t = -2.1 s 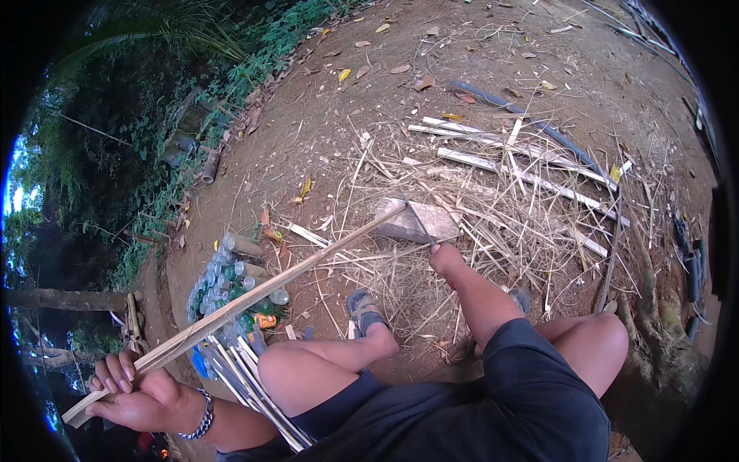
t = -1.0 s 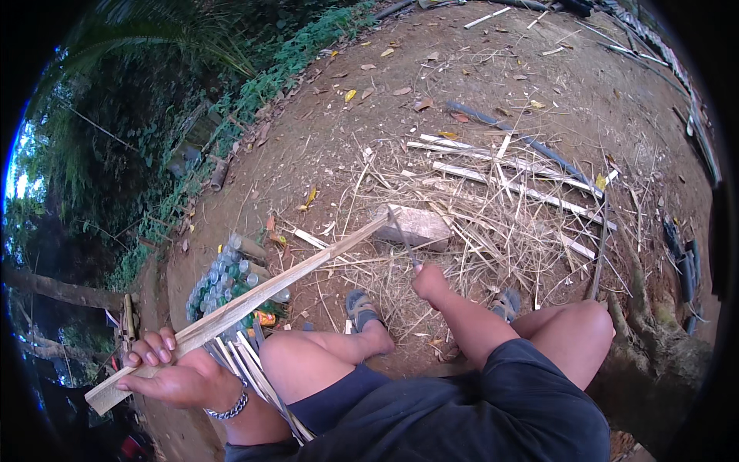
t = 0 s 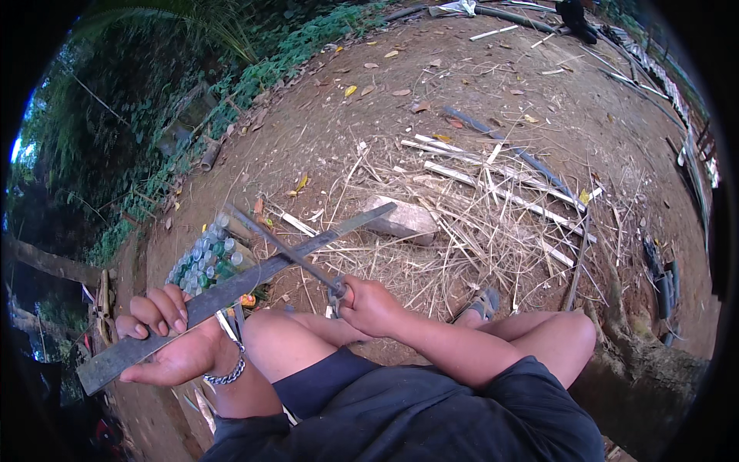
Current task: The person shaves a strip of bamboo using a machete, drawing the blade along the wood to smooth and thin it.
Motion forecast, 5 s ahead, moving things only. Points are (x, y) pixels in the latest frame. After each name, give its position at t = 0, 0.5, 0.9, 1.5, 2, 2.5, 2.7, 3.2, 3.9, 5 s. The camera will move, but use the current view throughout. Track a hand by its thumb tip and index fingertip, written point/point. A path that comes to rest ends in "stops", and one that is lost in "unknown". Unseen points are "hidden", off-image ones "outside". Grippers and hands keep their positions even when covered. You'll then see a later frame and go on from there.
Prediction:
machete with a reddish wooden handle: (291, 254) (344, 237) (361, 229) (333, 237) (417, 237) (466, 199) (500, 184) (613, 95) (476, 56) (423, 232)
long flat bamboo strip: (245, 282) (264, 297) (273, 288) (278, 295) (265, 293) (299, 253) (348, 222) (502, 131) (263, 183) (236, 231)
left hand: (123, 386)/(143, 331) (146, 418)/(162, 363) (152, 415)/(164, 364) (159, 422)/(171, 372) (146, 406)/(164, 353) (105, 378)/(120, 336) (124, 330)/(145, 287) (343, 213)/(345, 206) (173, 146)/(203, 151) (107, 233)/(145, 188)
right hand: (347, 302)/(349, 288) (374, 282)/(377, 273) (379, 278)/(383, 272) (379, 275)/(382, 268) (412, 267)/(417, 269) (440, 201)/(436, 210) (472, 172)/(473, 178) (537, 104)/(544, 107) (455, 158)/(465, 146) (428, 290)/(441, 278)

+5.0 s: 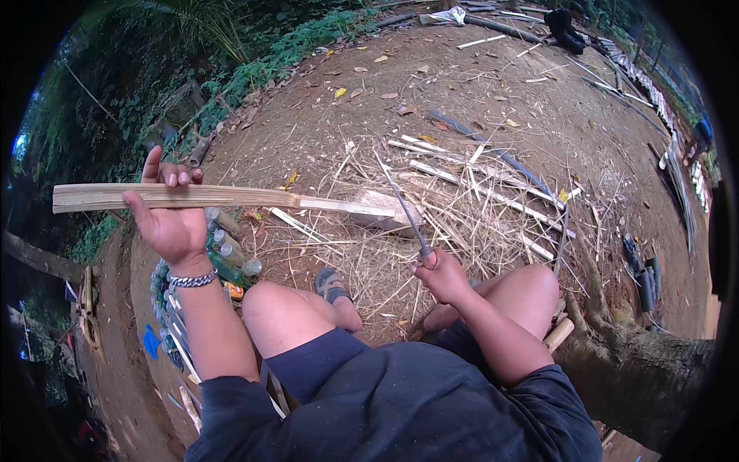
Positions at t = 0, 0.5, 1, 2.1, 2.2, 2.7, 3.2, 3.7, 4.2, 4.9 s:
machete with a reddish wooden handle: (408, 216) (297, 220) (336, 225) (376, 221) (335, 227) (369, 224) (344, 225) (361, 228) (405, 226) (340, 222)
long flat bamboo strip: (242, 198) (254, 232) (267, 242) (287, 218) (283, 223) (271, 227) (263, 237) (277, 237) (275, 220) (277, 233)
left hand: (116, 190)/(159, 151) (116, 293)/(163, 249) (124, 316)/(165, 275) (114, 281)/(162, 251) (115, 282)/(161, 253) (119, 293)/(156, 255) (126, 305)/(159, 266) (140, 314)/(171, 277) (131, 284)/(165, 247) (136, 308)/(169, 262)
right hand: (414, 270)/(424, 260) (336, 271)/(343, 258) (367, 262)/(370, 254) (394, 248)/(398, 248) (378, 257)/(378, 252) (387, 254)/(391, 251) (374, 255)/(376, 249) (391, 260)/(394, 257) (415, 247)/(423, 254) (368, 265)/(369, 255)

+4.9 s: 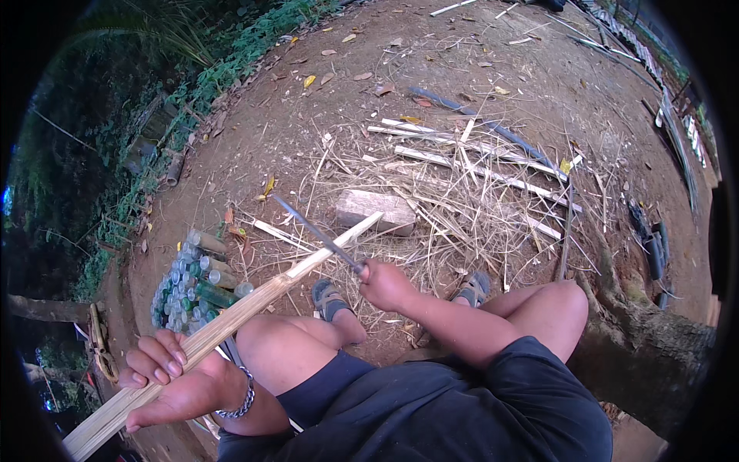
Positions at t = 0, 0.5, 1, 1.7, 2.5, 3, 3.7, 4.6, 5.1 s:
machete with a reddish wooden handle: (326, 241) (295, 251) (380, 237) (356, 222) (307, 231) (296, 237) (388, 217) (378, 213) (399, 216)
long flat bamboo strip: (242, 310) (243, 291) (249, 268) (218, 274) (234, 292) (244, 271) (255, 254) (247, 251) (265, 223)
left hand: (131, 434)/(141, 377) (110, 408)/(128, 360) (86, 367)/(109, 328) (94, 343)/(110, 318) (111, 366)/(125, 342) (97, 348)/(114, 327) (94, 339)/(111, 320) (97, 328)/(120, 313) (71, 281)/(98, 271)
right hand: (363, 286)/(363, 274) (351, 289)/(353, 277) (393, 263)/(396, 260) (380, 265)/(385, 261) (351, 276)/(352, 267) (359, 272)/(358, 260) (399, 244)/(403, 246) (399, 242)/(402, 239) (410, 245)/(414, 244)

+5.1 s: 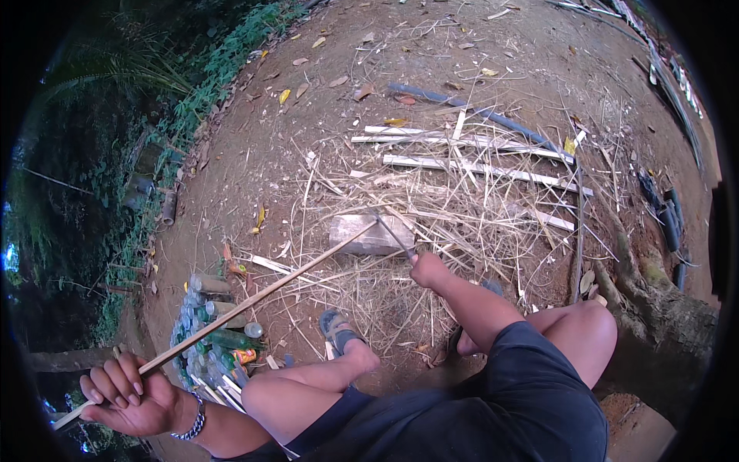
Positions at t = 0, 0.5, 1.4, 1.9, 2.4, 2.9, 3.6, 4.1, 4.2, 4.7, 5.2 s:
machete with a reddish wooden handle: (396, 237) (393, 243) (285, 273) (352, 248) (396, 242) (310, 304) (319, 286) (398, 245) (391, 248) (290, 291) (343, 260)
long flat bamboo strip: (237, 311) (213, 322) (223, 359) (235, 334) (228, 329) (225, 366) (228, 354) (231, 332) (230, 336) (218, 360) (223, 353)
left hand: (85, 414)/(101, 400) (91, 417)/(93, 377) outside/(138, 439) (113, 450)/(124, 429) (100, 438)/(113, 418) outside/(140, 443) outside/(134, 439) (106, 444)/(116, 421) (108, 446)/(118, 424) (121, 450)/(132, 429) (121, 448)/(131, 426)
right hand: (412, 267)/(416, 264) (404, 272)/(410, 273) (353, 304)/(353, 290) (385, 288)/(388, 280) (405, 272)/(412, 270) (373, 336)/(375, 325) (384, 315)/(386, 305) (414, 275)/(420, 275) (414, 277)/(421, 277) (356, 322)/(355, 309) (379, 303)/(381, 293)

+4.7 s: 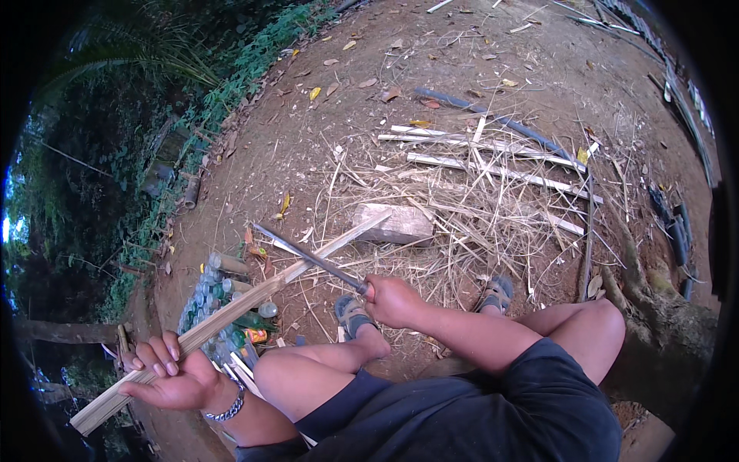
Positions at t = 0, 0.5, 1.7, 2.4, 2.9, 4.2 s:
machete with a reddish wooden handle: (315, 261) (367, 240) (408, 230) (323, 256) (330, 256) (388, 234)
long flat bamboo strip: (245, 303) (252, 297) (262, 278) (262, 285) stops
left hand: (118, 386)/(138, 363) (119, 384)/(138, 361) (110, 367)/(131, 351) (118, 375)/(136, 358) stops
right hand: (375, 296)/(375, 284) (398, 283)/(400, 275) (427, 254)/(430, 252) (377, 287)/(379, 280) (388, 277)/(389, 271) (420, 255)/(424, 256)

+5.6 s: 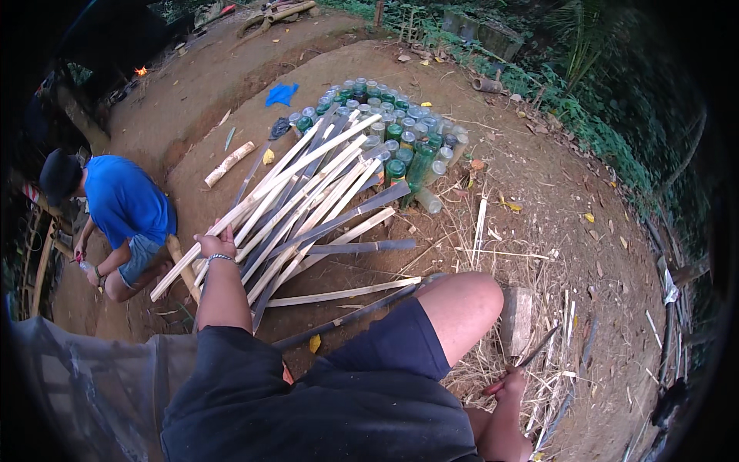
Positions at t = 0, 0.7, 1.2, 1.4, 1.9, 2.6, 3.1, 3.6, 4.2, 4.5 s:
machete with a reddish wooden handle: (527, 359) (518, 343) (522, 346) (522, 345) (551, 350) (553, 367) (534, 374) (573, 358) (599, 376) (599, 361)
long flat bamboo strip: (263, 191) (267, 233) (267, 233) (267, 233) (267, 233) hidden hidden hidden hidden hidden
left hand: (195, 233)/(213, 224) (390, 307)/(390, 324) (390, 319)/(406, 305) (358, 342)/(361, 332) (546, 288)/(547, 259) (537, 383)/(521, 380) (505, 383)/(504, 367) (541, 361)/(545, 345) (573, 374)/(576, 360) (572, 364)/(575, 349)
right hand: (508, 367)/(509, 367) (496, 363)/(498, 364) (500, 364)/(492, 367) (501, 366)/(503, 367) (529, 357)/(530, 356) (538, 382)/(544, 382) (498, 350)/(495, 345) outside/(483, 452) outside outside

